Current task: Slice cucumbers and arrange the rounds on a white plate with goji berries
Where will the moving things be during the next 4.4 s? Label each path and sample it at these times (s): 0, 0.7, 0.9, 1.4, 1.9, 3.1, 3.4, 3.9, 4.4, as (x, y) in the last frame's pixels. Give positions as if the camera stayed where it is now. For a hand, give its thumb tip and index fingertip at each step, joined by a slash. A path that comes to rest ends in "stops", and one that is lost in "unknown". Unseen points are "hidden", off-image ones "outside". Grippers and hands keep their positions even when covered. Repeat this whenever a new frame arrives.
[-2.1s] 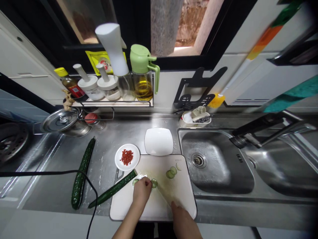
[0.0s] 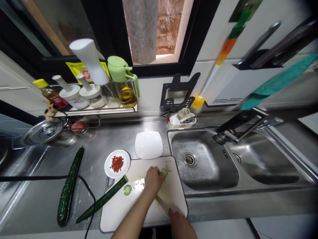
kitchen knife with black handle: (164, 205) (164, 205) (163, 202) (161, 202) (158, 197) (161, 200) stops
thin cucumber slice: (161, 175) (163, 175) (154, 179) (145, 184) (145, 183) (145, 184) (133, 186) (125, 190) (125, 190)
left hand: (162, 175)/(160, 174) (160, 177)/(162, 176) (149, 179)/(152, 179) (140, 184)/(143, 185) (139, 183)/(142, 185) (141, 182)/(142, 186) (132, 188)/(133, 189) (122, 193)/(124, 191) (152, 178)/(153, 171)
right hand: (179, 222)/(168, 213) (180, 221)/(169, 213) (180, 222)/(169, 212) (178, 219)/(169, 217) (170, 211)/(161, 204) (177, 216)/(166, 206) (177, 217)/(166, 203) (179, 218)/(167, 205) (179, 219)/(168, 207)

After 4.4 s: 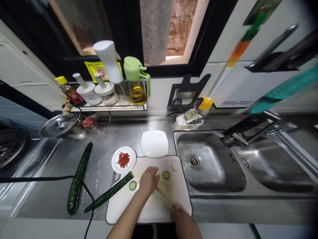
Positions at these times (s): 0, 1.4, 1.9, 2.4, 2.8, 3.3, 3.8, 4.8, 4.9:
thin cucumber slice: (166, 175) (152, 181) (152, 181) (152, 181) (153, 181) (135, 184) (132, 186) stops
left hand: (157, 176)/(159, 169) (147, 180)/(149, 181) (146, 180)/(148, 183) (146, 180)/(149, 182) (148, 180)/(149, 184) (131, 186)/(132, 187) (128, 188)/(130, 188) (165, 174)/(167, 173) (164, 175)/(167, 173)
right hand: (184, 218)/(173, 206) (181, 214)/(172, 210) (178, 210)/(169, 203) (176, 210)/(168, 200) (183, 220)/(172, 204) (184, 217)/(172, 203) (184, 218)/(174, 206) (185, 219)/(174, 208) (185, 219)/(174, 208)

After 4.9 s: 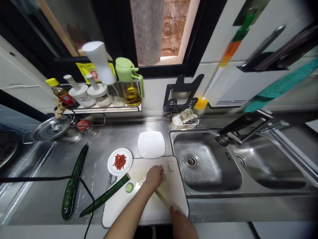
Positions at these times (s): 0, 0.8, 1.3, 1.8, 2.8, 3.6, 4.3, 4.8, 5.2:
kitchen knife with black handle: (165, 200) (155, 197) (151, 195) (149, 195) (152, 199) (167, 181) (160, 175) stops
thin cucumber slice: (163, 177) (147, 183) (147, 182) (147, 183) (128, 187) stops
left hand: (160, 175)/(163, 173) (142, 181)/(146, 183) (141, 181)/(144, 183) (141, 181)/(144, 182) (124, 188)/(126, 187) (124, 191)/(125, 187) (126, 191)/(130, 187) (141, 151)/(138, 151) (141, 150)/(139, 149)
right hand: (182, 220)/(170, 209) (177, 213)/(167, 206) (173, 211)/(164, 204) (171, 210)/(163, 200) (176, 214)/(168, 204) (181, 203)/(177, 185) (176, 194)/(175, 182) (165, 150)/(165, 148) (164, 148)/(164, 147)

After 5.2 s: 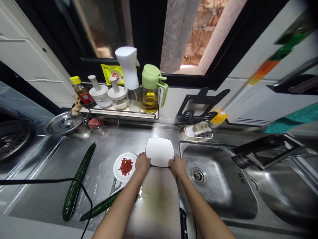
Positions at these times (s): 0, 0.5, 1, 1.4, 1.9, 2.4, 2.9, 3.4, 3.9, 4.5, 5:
white square plate: (160, 152) (160, 173) (162, 188) stops
thin cucumber slice: (132, 199) (132, 199) (132, 199) (132, 199) (132, 199) (134, 199) (155, 196) (158, 191) (159, 181) (161, 173) (162, 172)
left hand: (149, 158)/(146, 157) (146, 182)/(144, 177) (146, 196)/(144, 188) (146, 197)/(143, 189) (127, 201)/(128, 195) (131, 200)/(132, 201) (154, 195)/(153, 195) (159, 187)/(154, 186) (159, 182)/(157, 173) (157, 170)/(160, 164) (159, 170)/(161, 170)
right hand: (173, 160)/(173, 159) (174, 185)/(176, 177) (176, 201)/(179, 192) (175, 201)/(178, 195) (175, 201)/(178, 192) (174, 199)/(179, 188) (158, 194)/(156, 196) (161, 191)/(159, 193) (163, 183)/(161, 186) (165, 172)/(163, 174) (166, 173)/(163, 175)

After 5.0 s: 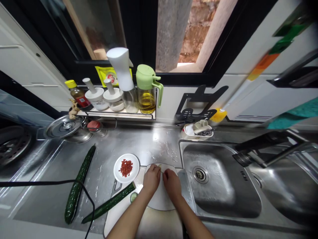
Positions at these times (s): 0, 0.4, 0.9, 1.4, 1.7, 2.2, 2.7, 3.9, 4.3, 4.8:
thin cucumber slice: (134, 198) (134, 198) (134, 198) (134, 198) (134, 198) (134, 198) (134, 198) (153, 198) (158, 193) (160, 186)
left hand: (159, 170)/(161, 170) (159, 170)/(161, 170) (158, 170)/(161, 170) (136, 190)/(139, 187) (129, 201)/(131, 196) (129, 201)/(132, 196) (130, 201)/(132, 198) (152, 192)/(150, 194) (156, 189)/(157, 193) (161, 186)/(157, 178)
right hand: (166, 173)/(164, 175) (164, 181)/(161, 178) (165, 182)/(161, 177) (169, 192)/(164, 188) (167, 196)/(162, 193) (166, 199)/(161, 196) (165, 199)/(160, 197) (155, 192)/(156, 196) (159, 190)/(158, 193) (163, 185)/(164, 190)

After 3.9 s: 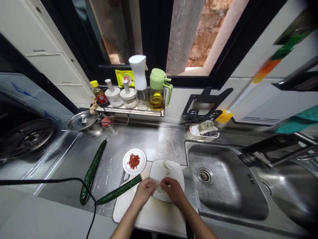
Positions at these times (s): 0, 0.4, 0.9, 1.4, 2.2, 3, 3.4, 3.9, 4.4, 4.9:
thin cucumber slice: hidden (141, 188) (141, 188) (141, 188) (141, 188) (141, 188) (141, 188) (141, 188) (141, 188) (149, 190)
thin cucumber slice: (159, 188) (164, 184) (166, 179) (167, 171) (167, 168) stops
left hand: (158, 182)/(156, 185) (162, 181)/(162, 185) (167, 178)/(163, 172) (163, 172)/(163, 170) (163, 169)/(163, 164) (163, 169)/(165, 170) (157, 172)/(160, 172) (137, 192)/(137, 186) (137, 191)/(140, 189) (147, 190)/(147, 192)
right hand: (162, 183)/(162, 187) (165, 181)/(164, 185) (169, 178)/(169, 183) (170, 172)/(171, 175) (170, 163)/(170, 165) (171, 168)/(170, 169) (175, 174)/(172, 171) (173, 189)/(170, 186) (172, 194)/(168, 191) (164, 192)/(160, 188)

